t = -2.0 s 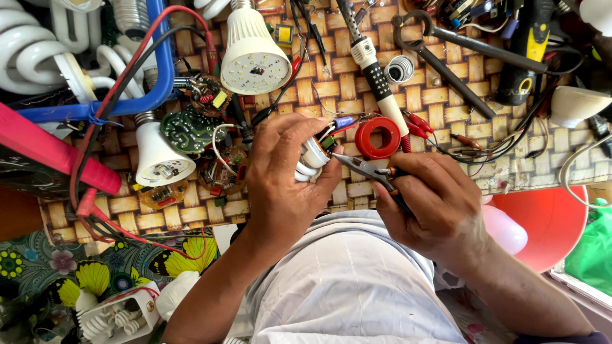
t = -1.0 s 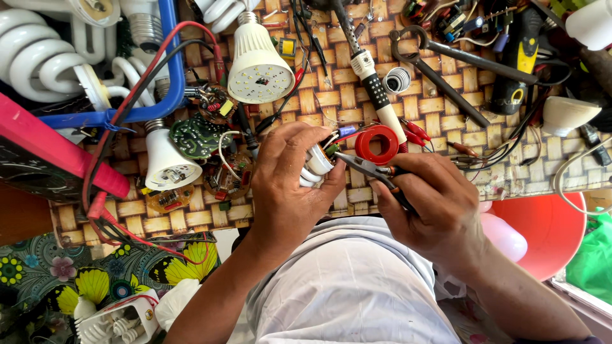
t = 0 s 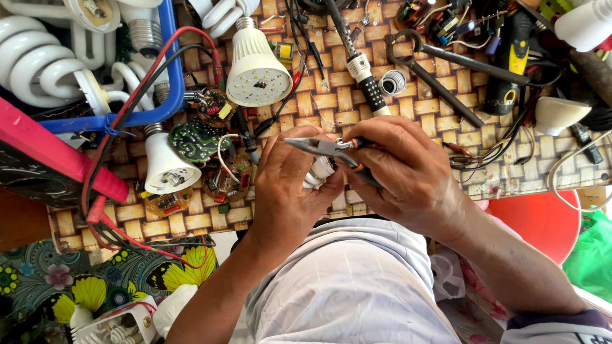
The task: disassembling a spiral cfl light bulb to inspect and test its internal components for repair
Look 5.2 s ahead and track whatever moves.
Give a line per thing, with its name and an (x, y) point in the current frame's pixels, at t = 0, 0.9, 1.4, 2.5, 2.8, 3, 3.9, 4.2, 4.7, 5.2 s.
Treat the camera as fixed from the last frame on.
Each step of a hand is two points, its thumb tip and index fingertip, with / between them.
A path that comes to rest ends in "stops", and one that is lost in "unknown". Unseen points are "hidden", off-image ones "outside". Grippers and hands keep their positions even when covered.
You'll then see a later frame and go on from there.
white spiral CFL bulb: (318, 172) (299, 163) (303, 163) (308, 162) (309, 163) (311, 165) (299, 174) (299, 168) stops
round circuit board with purple capacitor: (331, 144) (321, 145) (325, 144) (331, 144) (332, 145) (333, 148) (324, 153) (321, 147) (315, 144) (315, 143)
black-handled needle-nose pliers: (337, 151) (402, 147) (371, 171) (373, 171) (373, 171) (376, 175) (370, 186) (367, 187) (365, 187) (367, 182)
left hand: (343, 162)/(333, 140) (333, 159)/(308, 128) (327, 165)/(316, 130) (330, 164)/(322, 130) (330, 164)/(326, 130) (331, 163)/(329, 132) (332, 165)/(313, 142) (333, 156)/(311, 137) (329, 153)/(305, 134) (326, 154)/(303, 132)
right hand: (344, 163)/(348, 150) (395, 167)/(391, 160) (377, 183)/(393, 178) (378, 186)/(398, 178) (377, 186)/(401, 182) (380, 189)/(405, 189) (386, 189)/(408, 225) (384, 192)/(407, 230) (382, 192)/(408, 226) (382, 184)/(407, 222)

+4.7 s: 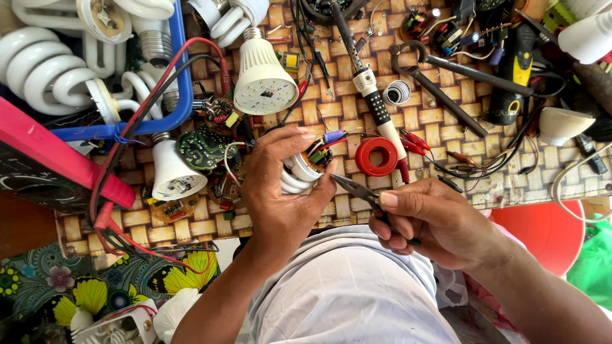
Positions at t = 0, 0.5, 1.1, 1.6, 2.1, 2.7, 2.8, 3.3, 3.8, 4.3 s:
white spiral CFL bulb: (300, 173) (300, 173) (300, 173) (296, 173) (301, 176) (307, 173) (300, 171) (327, 164) (389, 170) (386, 163)
round circuit board with purple capacitor: (320, 152) (320, 151) (320, 151) (315, 149) (321, 153) (330, 154) (321, 149) (349, 146) (429, 154) (453, 146)
black-handled needle-nose pliers: (369, 195) (371, 190) (367, 185) (364, 200) (348, 157) (350, 157) (360, 165) (448, 108) stops
left hand: (334, 161)/(310, 143) (331, 162)/(308, 140) (331, 160)/(310, 140) (327, 157)/(303, 137) (336, 167)/(306, 143) (338, 162)/(317, 144) (333, 162)/(312, 137) (367, 169)/(342, 132) (432, 182)/(415, 135) (427, 181)/(401, 130)
right hand: (386, 199)/(411, 234) (386, 192)/(410, 230) (383, 186)/(402, 223) (381, 207)/(387, 251) (335, 175)/(347, 168) (346, 171)/(351, 167) (346, 182)/(360, 173) (445, 133)/(464, 122) (435, 166)/(440, 137) (472, 145)/(471, 128)

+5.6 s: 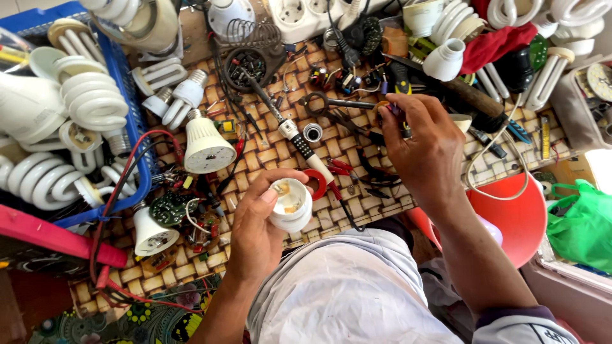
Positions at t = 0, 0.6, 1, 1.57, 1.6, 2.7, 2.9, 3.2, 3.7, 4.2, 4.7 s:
white spiral CFL bulb: (291, 204) (294, 212) (295, 207) (299, 207) (299, 206) (292, 209) (290, 210) (289, 215) (286, 217) (287, 221) (294, 221)
round circuit board with purple capacitor: (390, 115) (387, 98) (374, 84) stops
black-handled needle-nose pliers: (359, 132) (359, 132) (361, 136) (382, 143) (383, 144) (340, 179) (341, 179) (340, 187) (334, 198) (335, 200) (338, 195)
left hand: (273, 195)/(300, 179) (284, 196)/(306, 191) (294, 192)/(304, 187) (298, 194)/(310, 183) (298, 193)/(310, 182) (295, 190)/(301, 195) (292, 192)/(299, 195) (290, 196)/(299, 200) (292, 200)/(292, 196) (295, 203)/(295, 197) (298, 202)/(296, 199)
right hand: (384, 107)/(390, 96) (381, 90)/(388, 76) (365, 146)/(367, 133) (386, 152)/(386, 153) (386, 155)/(385, 157) (327, 196)/(342, 195) (327, 194)/(338, 195) (324, 202)/(346, 208) (318, 205)/(339, 216) (320, 201)/(341, 212) (324, 198)/(343, 209)

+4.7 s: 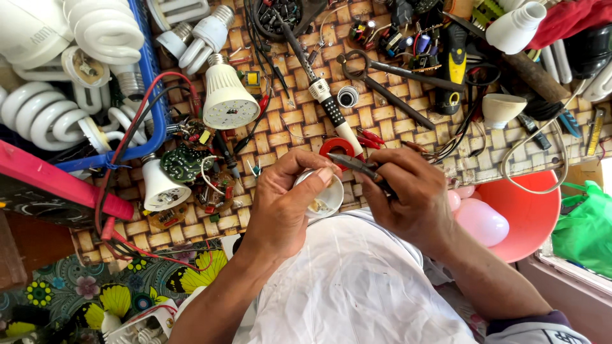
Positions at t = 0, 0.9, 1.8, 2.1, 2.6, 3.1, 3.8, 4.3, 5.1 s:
white spiral CFL bulb: (321, 193) (322, 192) (329, 196) (326, 201) (328, 215) (329, 212) (326, 208) (325, 208) (327, 190)
black-handled needle-nose pliers: (368, 170) (364, 174) (379, 173) (378, 176) (378, 180) (374, 184) (375, 181) (377, 181) (389, 172)
left hand: (328, 174)/(327, 170) (326, 172)/(325, 170) (338, 177)/(334, 177) (337, 182)/(333, 179) (342, 194)/(338, 194) (349, 195)/(346, 191) (340, 190)/(340, 187) (342, 188)/(341, 185) (324, 173)/(341, 160)
right hand: (360, 172)/(377, 186) (352, 179)/(369, 190) (371, 174)/(387, 191) (404, 147)/(409, 168) (376, 190)/(375, 184) (370, 192)/(390, 196) (367, 183)/(386, 198) (371, 182)/(386, 197) (372, 189)/(371, 185)

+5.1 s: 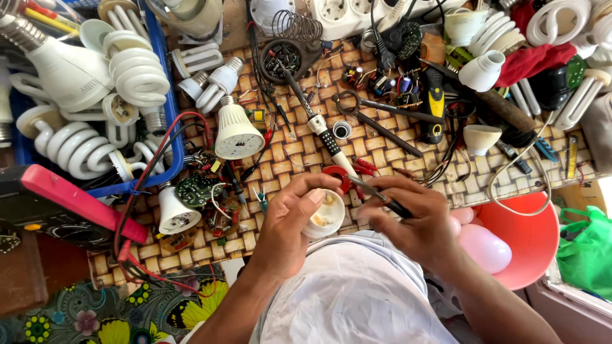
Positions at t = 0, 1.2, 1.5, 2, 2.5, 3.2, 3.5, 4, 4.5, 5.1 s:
white spiral CFL bulb: (324, 213) (334, 201) (327, 205) (322, 206) (308, 202) (314, 205) (315, 205) (315, 207) (322, 208) (315, 230)
black-handled needle-nose pliers: (380, 196) (365, 157) (359, 159) (358, 167) (359, 188) (360, 190) (362, 190) (357, 190) (366, 190) (368, 191)
left hand: (321, 197)/(337, 186) (318, 192)/(334, 174) (333, 196)/(330, 183) (333, 194)/(333, 184) (316, 188)/(318, 185) (323, 193)/(323, 184) (319, 184)/(318, 181) (318, 190)/(318, 185) (331, 189)/(328, 184) (323, 208)/(323, 209)
right hand: (365, 212)/(364, 208) (351, 190)/(364, 197) (345, 195)/(360, 201) (341, 197)/(357, 205) (354, 194)/(361, 189) (347, 192)/(374, 206) (351, 190)/(371, 204) (347, 193)/(367, 202) (359, 190)/(372, 205) (365, 202)/(369, 200)

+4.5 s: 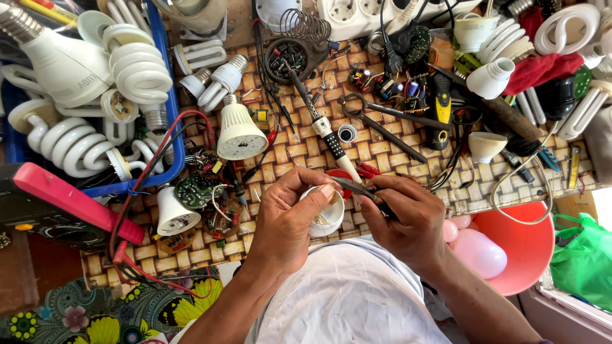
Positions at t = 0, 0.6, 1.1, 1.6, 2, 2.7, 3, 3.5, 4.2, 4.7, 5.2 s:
white spiral CFL bulb: (323, 211) (316, 233) (319, 239) (323, 233) (322, 232) (295, 221) (248, 234) (93, 328) (78, 323) (82, 324) (90, 317)
black-handled needle-nose pliers: (368, 193) (370, 193) (363, 204) (368, 204) (364, 203) (423, 127) (395, 124) (383, 158) stops
red and black digital multimeter: (62, 210) (62, 210) (62, 210) (62, 210) (62, 210) (62, 210) (62, 210) (62, 210) (51, 196) (68, 185) (61, 194)
left hand: (333, 191)/(330, 186) (325, 211)/(324, 212) (338, 223)/(338, 220) (335, 213)/(336, 212) (335, 212)/(336, 211) (300, 197)/(303, 202) (242, 207)/(251, 213) (74, 316)/(87, 304) (62, 312)/(69, 304) (66, 313)/(73, 307) (74, 306)/(80, 299)
right hand: (361, 193)/(374, 208) (367, 205)/(371, 203) (360, 210)/(371, 206) (360, 207)/(380, 217) (359, 205)/(377, 213) (422, 138)/(431, 149) (399, 138)/(408, 137) (144, 221)/(130, 211) (46, 257)/(50, 253) (62, 238)/(65, 237) (56, 254)/(57, 250)

